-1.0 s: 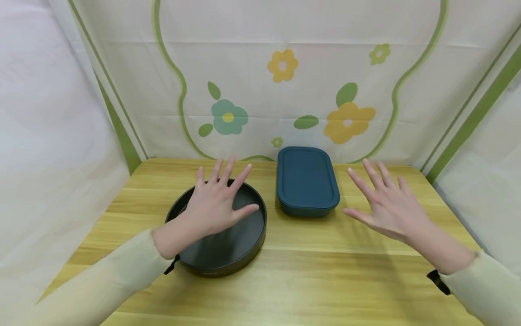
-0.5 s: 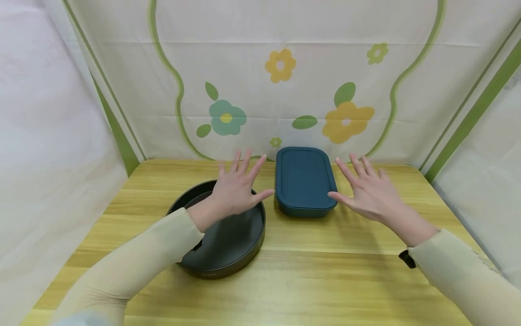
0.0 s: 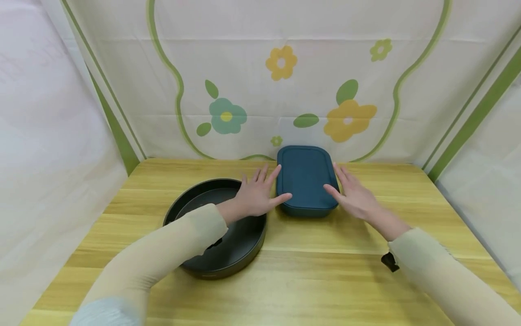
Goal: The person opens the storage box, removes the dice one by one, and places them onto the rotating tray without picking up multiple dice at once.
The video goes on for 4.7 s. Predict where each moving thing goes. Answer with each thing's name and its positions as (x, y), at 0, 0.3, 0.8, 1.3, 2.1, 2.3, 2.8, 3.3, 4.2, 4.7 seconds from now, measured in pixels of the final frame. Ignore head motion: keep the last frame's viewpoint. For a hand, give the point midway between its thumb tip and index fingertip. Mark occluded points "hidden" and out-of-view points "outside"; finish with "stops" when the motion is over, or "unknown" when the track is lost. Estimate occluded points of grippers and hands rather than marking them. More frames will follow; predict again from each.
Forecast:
dark blue storage box: (308, 192) (308, 192) (307, 191) (310, 194) (314, 215) stops
dark blue box lid: (307, 177) (307, 177) (307, 177) (309, 181) (313, 203) (314, 206) (313, 211) stops
left hand: (285, 180) (286, 183) (287, 187) (288, 192) (290, 218) (290, 222) (288, 227) (282, 229) (283, 236) (283, 236)
right hand: (332, 175) (332, 180) (331, 185) (334, 189) (341, 215) (342, 219) (343, 223) (345, 221) (320, 260) (319, 258)

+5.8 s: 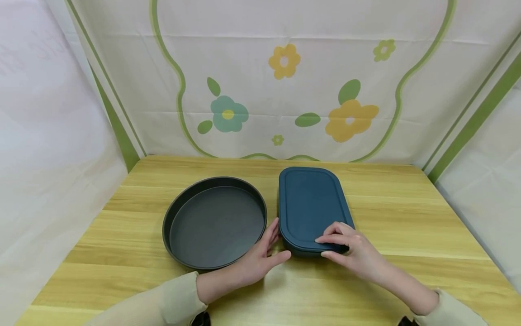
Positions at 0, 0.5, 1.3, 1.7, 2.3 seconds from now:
dark blue box lid: (314, 207) (317, 204) (322, 197) (334, 190) (355, 186)
right hand: (319, 252) (328, 246) (344, 235) (355, 223) (384, 211)

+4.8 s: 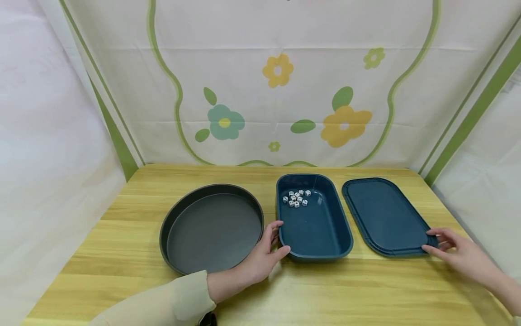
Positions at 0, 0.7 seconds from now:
right hand: (428, 242) (417, 231)

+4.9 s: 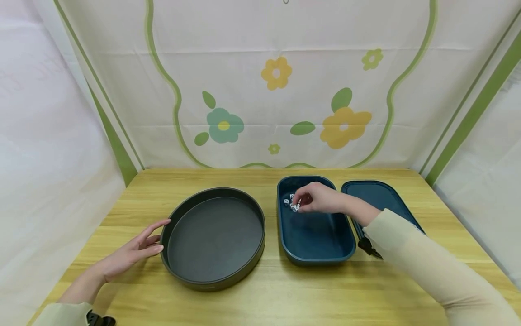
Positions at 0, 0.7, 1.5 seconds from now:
small white die: (296, 207) (237, 216) (225, 232)
right hand: (296, 211) (236, 220) (224, 224)

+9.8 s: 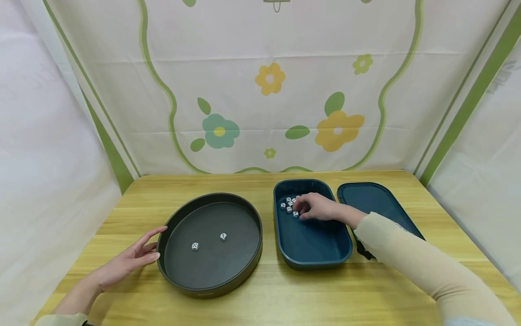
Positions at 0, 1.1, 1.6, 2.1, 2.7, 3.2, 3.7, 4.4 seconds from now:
small white die: (296, 214) (292, 204) (268, 204) (240, 218) (228, 243) (231, 246) stops
right hand: (297, 217) (292, 208) (267, 209) (238, 224) (225, 240) (239, 225) (266, 215) (310, 204)

